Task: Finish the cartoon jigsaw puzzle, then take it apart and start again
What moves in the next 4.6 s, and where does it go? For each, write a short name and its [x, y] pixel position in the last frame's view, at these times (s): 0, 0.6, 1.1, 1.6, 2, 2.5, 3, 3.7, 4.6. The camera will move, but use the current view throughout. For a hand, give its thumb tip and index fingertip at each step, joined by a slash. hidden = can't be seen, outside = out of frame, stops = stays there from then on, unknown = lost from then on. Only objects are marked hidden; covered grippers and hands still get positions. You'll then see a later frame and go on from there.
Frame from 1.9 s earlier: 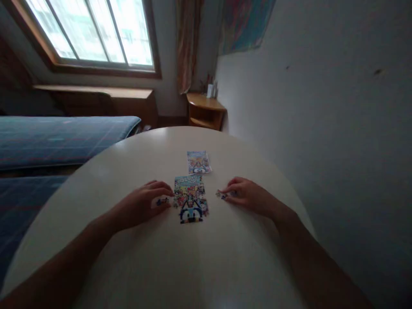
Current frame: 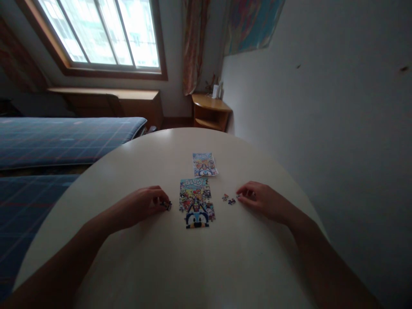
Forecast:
dark jigsaw piece: [167, 206] [173, 204] [191, 225] [199, 228] [199, 231] [199, 230] [199, 230] [197, 225] [198, 225]
left hand: [165, 206]/[167, 206] [169, 204]/[168, 207] [186, 228]/[189, 229] [193, 230]/[193, 233] [193, 231]/[195, 231] [194, 232]/[194, 233] [193, 233]/[195, 234] [188, 225]/[190, 225] [188, 225]/[191, 224]
right hand: [239, 198]/[237, 197] [238, 195]/[234, 191] [201, 242]/[204, 234] [205, 236]/[204, 236] [204, 239]/[205, 238] [203, 237]/[204, 236] [203, 239]/[206, 238] [202, 217]/[204, 197] [202, 218]/[202, 196]

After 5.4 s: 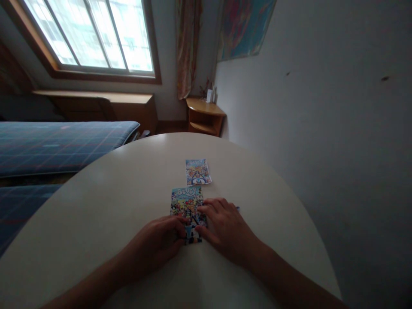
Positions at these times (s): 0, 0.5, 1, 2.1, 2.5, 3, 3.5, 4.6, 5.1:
left hand: [177, 241]/[182, 241] [178, 242]/[182, 242] [177, 243]/[182, 241] [163, 206]/[162, 209] [167, 211]/[168, 213] [164, 213]/[167, 214] [182, 236]/[195, 211] [184, 245]/[199, 217] [183, 245]/[198, 217]
right hand: [198, 226]/[198, 210] [202, 224]/[202, 213] [205, 220]/[205, 210] [220, 209]/[215, 203] [222, 205]/[215, 202] [220, 205]/[216, 203] [211, 208]/[207, 204] [205, 207]/[198, 204] [204, 207]/[201, 206]

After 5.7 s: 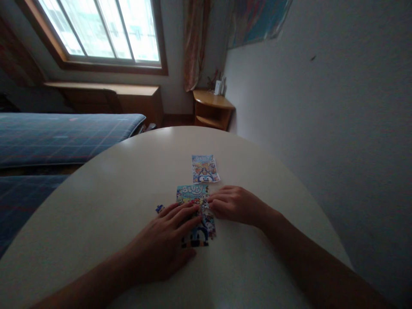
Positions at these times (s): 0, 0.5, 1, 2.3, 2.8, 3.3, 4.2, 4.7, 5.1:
right hand: [211, 209]/[216, 211] [210, 209]/[213, 210] [212, 207]/[210, 208] [222, 205]/[220, 209] [210, 208]/[209, 206] [205, 207]/[204, 206] [204, 208]/[201, 205] stops

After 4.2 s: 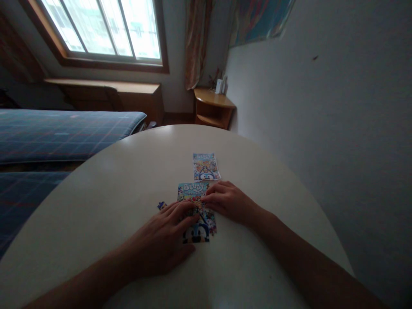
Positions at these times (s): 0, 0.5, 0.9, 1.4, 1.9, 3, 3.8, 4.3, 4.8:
right hand: [205, 205]/[202, 202] [206, 204]/[201, 201] [206, 203]/[202, 200] [206, 202]/[203, 201] [206, 204]/[204, 200] [206, 203]/[204, 203] [211, 210]/[206, 208] stops

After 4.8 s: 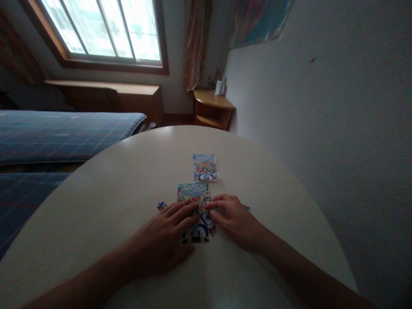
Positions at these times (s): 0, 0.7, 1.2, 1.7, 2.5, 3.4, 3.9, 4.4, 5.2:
right hand: [211, 212]/[204, 210] [211, 218]/[205, 208] [210, 220]/[198, 220] [212, 217]/[203, 205] [212, 222]/[203, 204] [211, 223]/[203, 203] [212, 223]/[203, 205] [230, 210]/[226, 198] [212, 216]/[207, 211]

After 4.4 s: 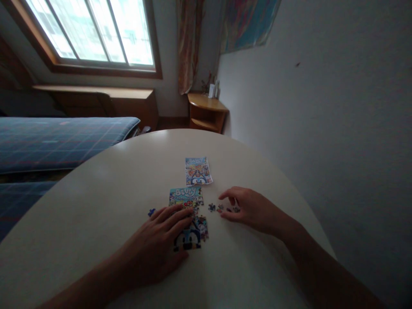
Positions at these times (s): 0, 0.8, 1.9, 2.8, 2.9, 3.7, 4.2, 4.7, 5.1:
left hand: [180, 248]/[196, 219] [182, 248]/[197, 220] [183, 249]/[197, 225] [181, 249]/[194, 223] [181, 250]/[198, 218] [188, 260]/[203, 221] stops
right hand: [223, 213]/[220, 200] [205, 220]/[200, 215] [206, 239]/[197, 229] [213, 213]/[211, 203] [212, 212]/[210, 204] [212, 208]/[209, 203] [213, 207]/[208, 204] [213, 207]/[211, 202] [213, 208]/[212, 203]

